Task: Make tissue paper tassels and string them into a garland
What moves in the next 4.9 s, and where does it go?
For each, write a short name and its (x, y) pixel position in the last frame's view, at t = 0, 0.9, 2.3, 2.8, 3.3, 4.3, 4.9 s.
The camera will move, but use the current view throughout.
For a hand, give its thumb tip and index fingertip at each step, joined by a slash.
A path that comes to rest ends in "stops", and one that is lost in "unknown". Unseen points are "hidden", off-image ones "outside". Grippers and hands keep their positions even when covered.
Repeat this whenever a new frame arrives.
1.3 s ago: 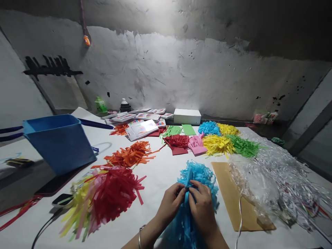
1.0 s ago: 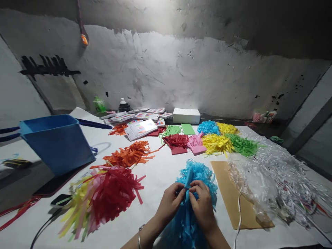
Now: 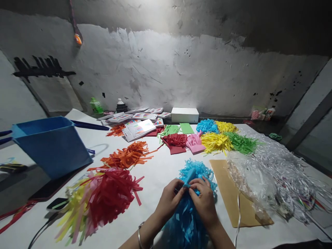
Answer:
stack of blue fringed tissue paper: (188, 196) (192, 195) (165, 167) (152, 131) (157, 140) stops
blue fringed tissue sheet: hidden hidden (210, 173) (207, 180) (201, 190) (212, 237) (189, 226)
left hand: (186, 186)/(186, 189) (188, 190)/(188, 190) (152, 150)/(151, 156) (150, 126)/(149, 123) (200, 196)/(204, 180) (219, 245)/outside (167, 214)/(165, 201)
right hand: (191, 186)/(189, 192) (192, 178)/(189, 184) (226, 173)/(224, 177) unknown

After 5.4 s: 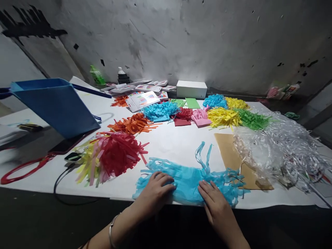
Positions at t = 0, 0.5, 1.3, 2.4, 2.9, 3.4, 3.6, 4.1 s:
left hand: (169, 190)/(177, 190) (176, 196)/(185, 188) (174, 190)/(177, 195) (175, 176)/(174, 182) (178, 177)/(179, 172) (178, 186)/(180, 190) (178, 179)/(177, 183) (179, 178)/(179, 178)
right hand: (209, 199)/(197, 187) (196, 199)/(189, 192) (200, 197)/(190, 191) (198, 173)/(196, 174) (193, 184)/(188, 186) (195, 190)/(189, 189) (196, 181)/(194, 187) (192, 183)/(188, 187)

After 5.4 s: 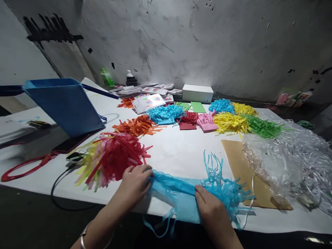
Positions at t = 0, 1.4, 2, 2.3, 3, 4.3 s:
blue fringed tissue sheet: (179, 185) (189, 204) (187, 203) (185, 204) (188, 203) (191, 197)
left hand: (147, 178)/(153, 177) (181, 204)/(179, 210) (178, 200)/(182, 201) (182, 203)/(183, 206) (179, 199)/(182, 204) (189, 201)/(190, 207)
right hand: (203, 197)/(194, 192) (203, 206)/(198, 209) (198, 201)/(191, 203) (189, 204)/(187, 207) (198, 200)/(195, 204) (196, 194)/(191, 200)

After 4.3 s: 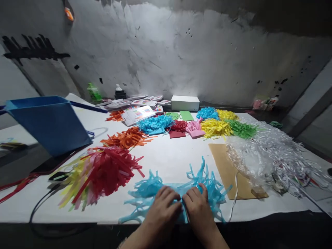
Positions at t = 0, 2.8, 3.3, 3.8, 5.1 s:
blue fringed tissue sheet: (182, 200) hidden hidden (252, 246) outside

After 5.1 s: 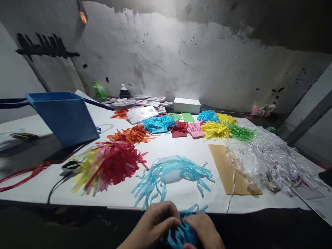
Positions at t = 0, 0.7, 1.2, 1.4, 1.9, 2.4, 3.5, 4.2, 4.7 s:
blue fringed tissue sheet: (182, 232) (83, 155) (99, 150) stops
blue fringed tissue sheet: (171, 171) (159, 156) (176, 196) (178, 195) (177, 197) (176, 196) (171, 196) (172, 200) (172, 200)
left hand: (179, 216)/(174, 222) (129, 132)/(126, 125) (170, 202)/(173, 201) (171, 195)/(173, 199) (167, 206)/(173, 210) (170, 198)/(171, 205) (160, 186)/(159, 191) (162, 194)/(164, 199) (162, 192)/(166, 194)
right hand: (191, 238)/(189, 224) (160, 150)/(161, 148) (185, 202)/(177, 202) (186, 196)/(182, 197) (198, 186)/(189, 177) (207, 196)/(202, 179) (176, 186)/(171, 183) (179, 194)/(175, 199) (177, 191)/(172, 193)

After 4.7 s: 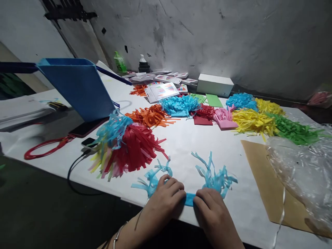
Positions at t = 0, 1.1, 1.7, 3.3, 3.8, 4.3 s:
blue fringed tissue sheet: (190, 199) (193, 221) (191, 219) hidden hidden outside
left hand: (181, 194)/(186, 198) (184, 216)/(185, 221) (183, 212)/(186, 218) (322, 182)/(312, 178) outside/(319, 185) outside
right hand: (202, 201)/(194, 201) (205, 225)/(199, 225) (201, 229)/(193, 219) unknown

